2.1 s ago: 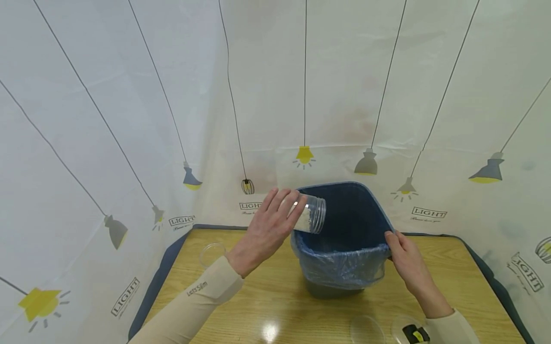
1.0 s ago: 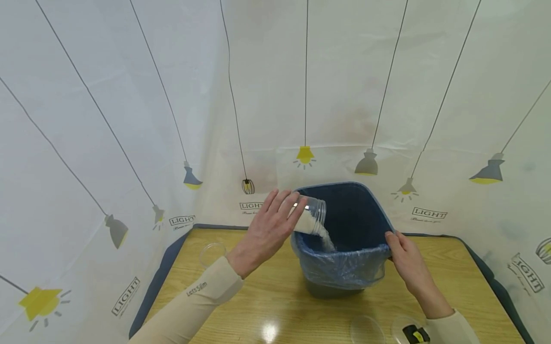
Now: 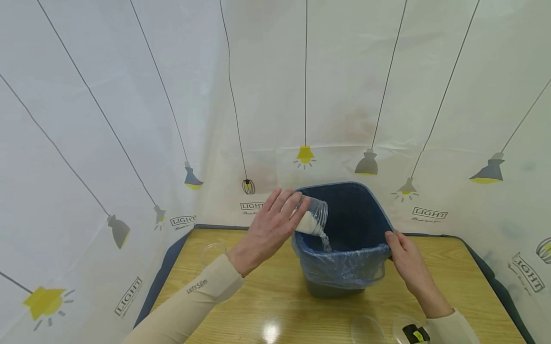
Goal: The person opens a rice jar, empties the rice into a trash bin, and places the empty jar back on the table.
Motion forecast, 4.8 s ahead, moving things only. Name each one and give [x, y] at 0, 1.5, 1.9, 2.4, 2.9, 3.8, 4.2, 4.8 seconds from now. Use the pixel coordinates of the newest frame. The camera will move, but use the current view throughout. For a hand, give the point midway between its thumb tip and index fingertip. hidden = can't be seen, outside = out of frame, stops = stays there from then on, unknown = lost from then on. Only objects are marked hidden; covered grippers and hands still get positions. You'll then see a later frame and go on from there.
clear plastic rice jar: [302, 213] [303, 213] [305, 214] [304, 213] [308, 215] [312, 213] [315, 212] [310, 212]
left hand: [297, 205] [295, 206] [297, 208] [296, 207] [302, 209] [308, 209] stops

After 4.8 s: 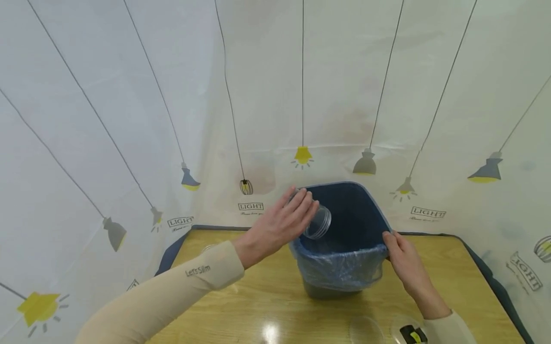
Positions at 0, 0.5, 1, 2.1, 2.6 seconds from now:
clear plastic rice jar: [307, 213] [302, 212] [288, 215] [258, 261] [259, 273]
left hand: [306, 208] [299, 209] [285, 216] [261, 256] [260, 270]

